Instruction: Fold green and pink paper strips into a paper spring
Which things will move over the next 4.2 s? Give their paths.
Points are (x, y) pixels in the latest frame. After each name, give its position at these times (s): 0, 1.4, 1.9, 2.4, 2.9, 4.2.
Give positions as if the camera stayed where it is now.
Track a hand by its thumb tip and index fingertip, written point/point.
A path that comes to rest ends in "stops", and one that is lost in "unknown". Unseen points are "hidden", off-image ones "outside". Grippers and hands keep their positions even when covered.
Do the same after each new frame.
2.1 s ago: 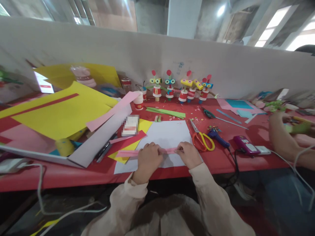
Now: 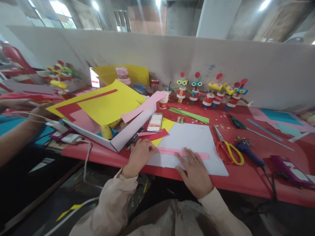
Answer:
narrow pink paper strip: (173, 152) (178, 153) (173, 157) (175, 155) (179, 148) (159, 109)
left hand: (158, 149)/(154, 152) (179, 164)/(181, 153) (170, 145)/(171, 142) (163, 126)/(159, 116) (204, 179)/(208, 180) (181, 115)/(179, 113)

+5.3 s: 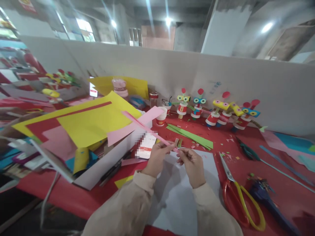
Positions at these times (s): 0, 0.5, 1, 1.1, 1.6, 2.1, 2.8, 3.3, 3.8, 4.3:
narrow pink paper strip: (152, 132) (155, 129) (157, 133) (155, 132) (157, 134) (161, 136) (164, 136) (162, 146) (164, 139) (164, 144)
left hand: (176, 145)/(175, 146) (177, 145)/(177, 147) (176, 144)/(174, 147) (176, 145)/(175, 147) (172, 142)/(173, 146) (176, 142)/(178, 147) (168, 140)/(168, 136) (156, 132)/(155, 134) (173, 145)/(173, 144) (166, 139)/(164, 141)
right hand: (180, 151)/(178, 152) (179, 150)/(175, 155) (179, 153)/(176, 157) (178, 153)/(175, 156) (177, 155)/(174, 158) (180, 154)/(178, 157) (178, 154)/(176, 159) (177, 157)/(177, 165) (177, 155)/(175, 157) (176, 158)/(177, 165)

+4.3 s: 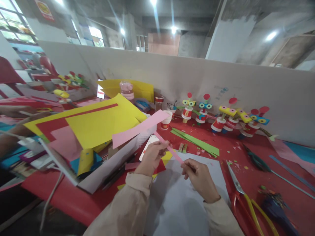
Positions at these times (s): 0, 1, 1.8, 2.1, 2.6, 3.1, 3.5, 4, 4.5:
narrow pink paper strip: (170, 149) (174, 143) (173, 147) (173, 150) (174, 148) (162, 143) (163, 141) (167, 141) (172, 142)
left hand: (172, 144)/(169, 146) (186, 155)/(185, 158) (186, 155)/(184, 157) (175, 146)/(173, 148) (187, 158)/(186, 157) (165, 139)/(165, 141) (163, 137)/(162, 138) (164, 137)/(163, 137) (169, 142)/(168, 138)
right hand: (182, 164)/(183, 172) (187, 159)/(184, 163) (185, 159)/(183, 165) (185, 162)/(184, 169) (186, 160)/(185, 168) (189, 160)/(187, 166) (197, 156)/(195, 158) (200, 155)/(201, 150) (197, 158)/(194, 153)

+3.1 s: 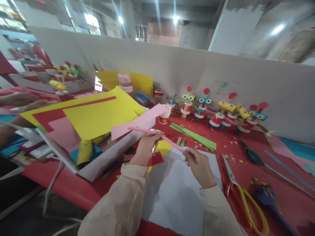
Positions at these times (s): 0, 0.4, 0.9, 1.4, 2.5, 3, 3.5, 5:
narrow pink paper strip: (160, 136) (161, 134) (165, 134) (170, 135) (178, 152) (177, 149) (169, 139) (185, 144)
left hand: (163, 133)/(163, 134) (161, 130)/(161, 131) (162, 130)/(161, 130) (167, 135)/(166, 132) (165, 132)/(162, 137) (181, 146)/(176, 155) (167, 134)/(164, 144) (165, 135)/(160, 131)
right hand: (186, 153)/(184, 158) (194, 149)/(192, 151) (197, 148)/(198, 143) (193, 151)/(191, 146) (180, 154)/(177, 160) (181, 152)/(180, 159) (194, 151)/(196, 159) (209, 145)/(205, 148)

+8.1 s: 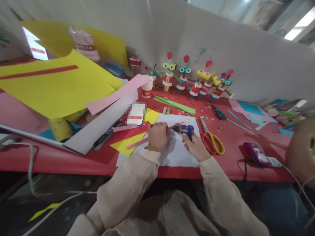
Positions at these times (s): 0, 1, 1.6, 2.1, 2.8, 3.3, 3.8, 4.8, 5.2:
narrow pink paper strip: (157, 135) (157, 134) (156, 134) (156, 134) (158, 134) (157, 131) (170, 135) (161, 128) (168, 140)
blue hot glue gun: (185, 130) (196, 123) (188, 127) (178, 132) (202, 127) (231, 136) stops
left hand: (167, 129)/(168, 129) (166, 128)/(167, 130) (161, 134)/(165, 129) (156, 136)/(160, 135) (156, 135)/(159, 136) (154, 134)/(159, 134) (170, 137)/(169, 142) (160, 132)/(159, 135) (168, 135)/(168, 140)
right hand: (182, 134)/(183, 137) (192, 128)/(193, 131) unknown

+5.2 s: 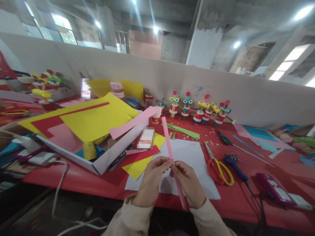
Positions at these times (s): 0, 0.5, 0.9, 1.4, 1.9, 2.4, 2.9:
narrow pink paper strip: (173, 164) (171, 164) (176, 166) (162, 158) (168, 158) stops
blue hot glue gun: (232, 163) (232, 163) (232, 163) (231, 161) (231, 159) (215, 159) (192, 160)
left hand: (173, 159)/(173, 164) (165, 151)/(164, 156) (169, 167)/(175, 168) (161, 156)/(162, 160) (167, 158)/(168, 160) stops
right hand: (172, 164)/(171, 171) (173, 166)/(173, 174) (178, 169)/(178, 176) (224, 156)/(221, 157) (232, 167)/(237, 162) (215, 163)/(211, 163) (191, 165)/(190, 171)

